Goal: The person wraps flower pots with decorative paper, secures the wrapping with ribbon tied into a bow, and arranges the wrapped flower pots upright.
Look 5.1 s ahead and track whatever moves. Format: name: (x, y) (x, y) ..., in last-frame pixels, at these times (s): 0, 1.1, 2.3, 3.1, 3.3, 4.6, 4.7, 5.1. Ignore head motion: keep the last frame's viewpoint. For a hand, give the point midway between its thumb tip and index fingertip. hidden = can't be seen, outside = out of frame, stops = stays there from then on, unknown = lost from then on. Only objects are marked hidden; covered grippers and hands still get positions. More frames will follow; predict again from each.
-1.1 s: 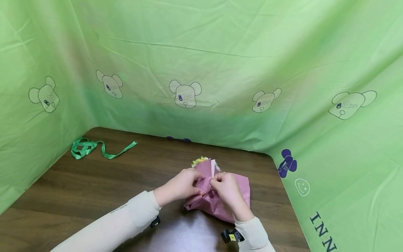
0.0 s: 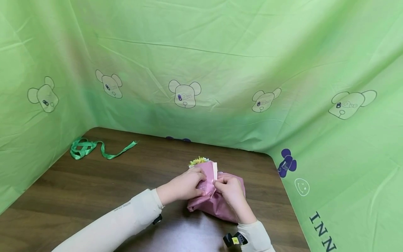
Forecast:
pink wrapping paper: (213, 195) (213, 197) (219, 188) (223, 191) (224, 191) (211, 197) stops
left hand: (208, 189) (210, 188) (210, 189) (212, 189) (213, 190) (206, 194) (205, 195) (208, 198)
right hand: (218, 186) (218, 184) (218, 212) (203, 212) (205, 215) (210, 191) (209, 190) (212, 194)

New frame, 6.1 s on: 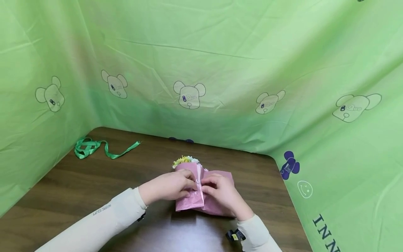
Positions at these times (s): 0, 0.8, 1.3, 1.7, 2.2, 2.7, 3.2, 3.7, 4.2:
right hand: (207, 185) (232, 192) (230, 190) (231, 193) (233, 195) (233, 198) (233, 194) (232, 192) (230, 193)

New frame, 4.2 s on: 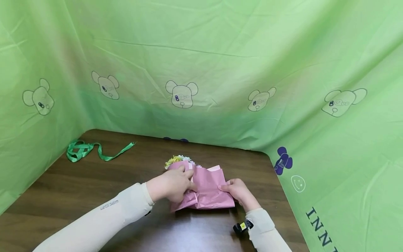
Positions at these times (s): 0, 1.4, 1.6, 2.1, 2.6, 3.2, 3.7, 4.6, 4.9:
left hand: (193, 196) (200, 195) (199, 195) (200, 194) (201, 193) (200, 197) (199, 196) stops

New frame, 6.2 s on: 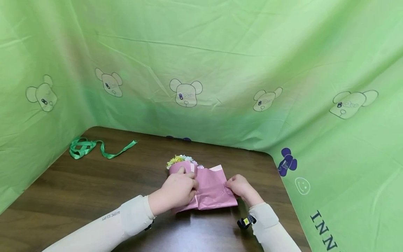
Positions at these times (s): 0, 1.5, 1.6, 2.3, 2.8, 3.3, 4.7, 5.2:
left hand: (198, 193) (203, 189) (201, 190) (200, 190) (200, 188) (204, 191) (201, 187) (202, 186)
right hand: (232, 188) (228, 176) (228, 176) (228, 171) (231, 175) (233, 180) (230, 177) (225, 177)

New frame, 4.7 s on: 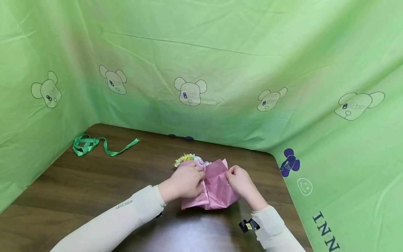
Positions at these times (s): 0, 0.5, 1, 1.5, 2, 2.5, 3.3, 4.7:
right hand: (233, 176) (228, 176) (226, 175) (234, 182) (234, 182) (236, 186) (239, 187) (223, 173)

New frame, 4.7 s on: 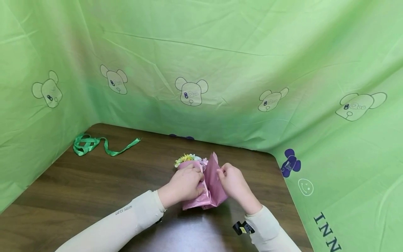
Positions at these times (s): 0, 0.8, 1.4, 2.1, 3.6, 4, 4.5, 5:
pink wrapping paper: (207, 185) (205, 184) (203, 184) (199, 186) (196, 187) (196, 185) (196, 185) (192, 185)
pot of yellow and white flowers: (190, 160) (189, 160) (190, 160) (195, 160) (199, 159) stops
left hand: (205, 188) (206, 189) (205, 190) (202, 191) (195, 165) stops
right hand: (224, 174) (214, 174) (208, 175) (204, 178) (206, 174) (206, 174) (207, 176) (202, 177)

